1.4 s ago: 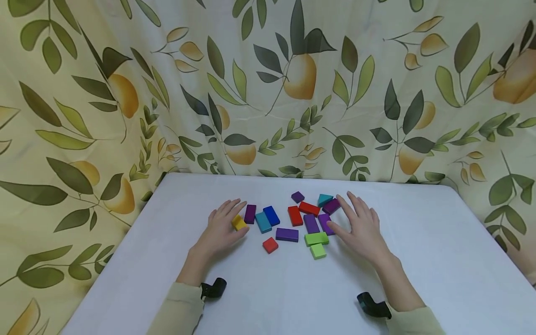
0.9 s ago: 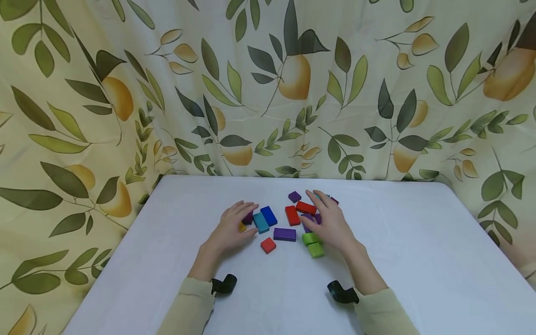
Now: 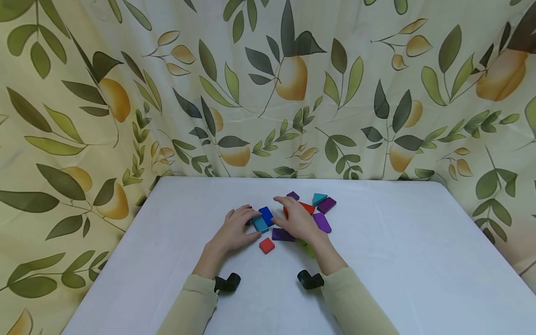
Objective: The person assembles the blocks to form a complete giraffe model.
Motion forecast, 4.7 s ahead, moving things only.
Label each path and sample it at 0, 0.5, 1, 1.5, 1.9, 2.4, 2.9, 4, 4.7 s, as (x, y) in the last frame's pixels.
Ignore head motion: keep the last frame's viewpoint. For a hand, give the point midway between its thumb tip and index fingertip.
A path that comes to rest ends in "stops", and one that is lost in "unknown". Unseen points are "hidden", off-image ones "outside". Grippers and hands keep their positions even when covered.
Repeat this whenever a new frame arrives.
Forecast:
teal rectangular block: (260, 224) (261, 230) (260, 232) (262, 232) (265, 228) (274, 253) (277, 270) stops
blue rectangular block: (267, 216) (266, 216) (268, 215) (271, 210) (283, 210) (293, 226) (289, 249) (287, 258) (281, 258)
left hand: (271, 224) (271, 229) (269, 230) (268, 228) (272, 227) (281, 250) (286, 269) (280, 270) (285, 271)
right hand: (283, 208) (277, 213) (278, 215) (282, 212) (294, 212) (305, 230) (302, 251) (302, 259) (298, 259)

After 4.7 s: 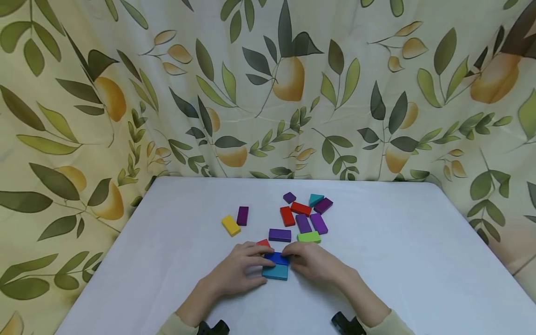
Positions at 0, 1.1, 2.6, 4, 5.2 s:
purple rectangular block: (280, 235) (280, 234) (301, 271) (299, 270) (300, 267)
right hand: (294, 260) (294, 233) (314, 274) (311, 271) (313, 258)

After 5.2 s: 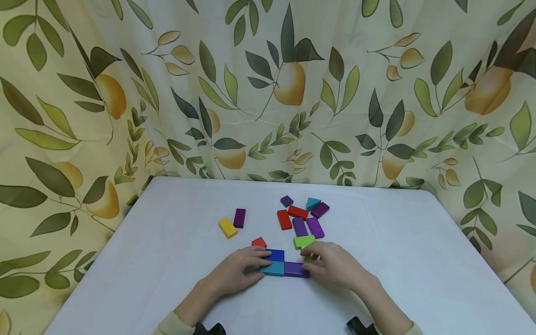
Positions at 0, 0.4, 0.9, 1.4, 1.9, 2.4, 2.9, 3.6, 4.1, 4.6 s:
red rectangular block: (284, 220) (284, 220) (283, 218) (283, 217) (273, 226) (287, 244) (299, 255) stops
right hand: (310, 261) (302, 236) (293, 225) (290, 221) (286, 230) (299, 246) (312, 255) (310, 265) stops

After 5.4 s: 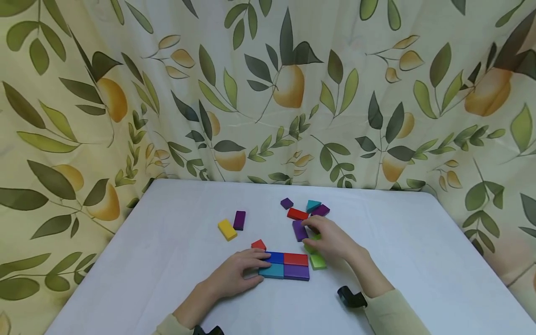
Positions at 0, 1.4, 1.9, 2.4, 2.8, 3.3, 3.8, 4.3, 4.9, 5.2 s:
purple rectangular block: (300, 231) (301, 241) (307, 280) (306, 289) (304, 297) stops
right hand: (311, 234) (308, 242) (310, 279) (308, 289) (307, 296) (307, 294) (306, 287) (305, 292) (306, 287) (307, 286)

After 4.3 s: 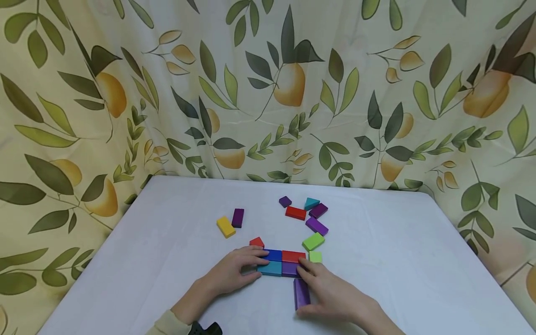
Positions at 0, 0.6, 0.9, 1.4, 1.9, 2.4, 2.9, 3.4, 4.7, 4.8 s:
right hand: (303, 290) (304, 284) (305, 284) (305, 285) (305, 282) (306, 284) (304, 275) stops

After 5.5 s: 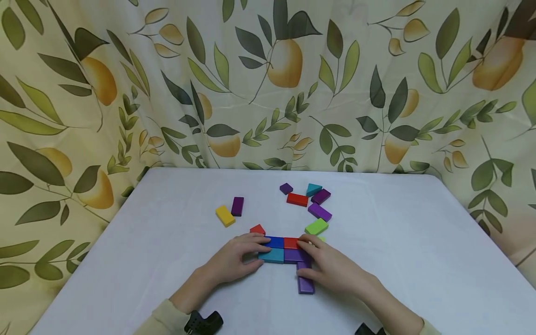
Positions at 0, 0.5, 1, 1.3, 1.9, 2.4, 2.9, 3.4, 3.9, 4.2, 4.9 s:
dark plum rectangular block: (237, 207) (237, 207) (237, 207) (237, 207) (237, 207) (238, 208) (243, 207) (259, 256) (261, 278) (260, 277) (266, 277)
left hand: (278, 256) (279, 255) (279, 256) (278, 256) (271, 235) (252, 206) (258, 207) (274, 256) (278, 280) stops

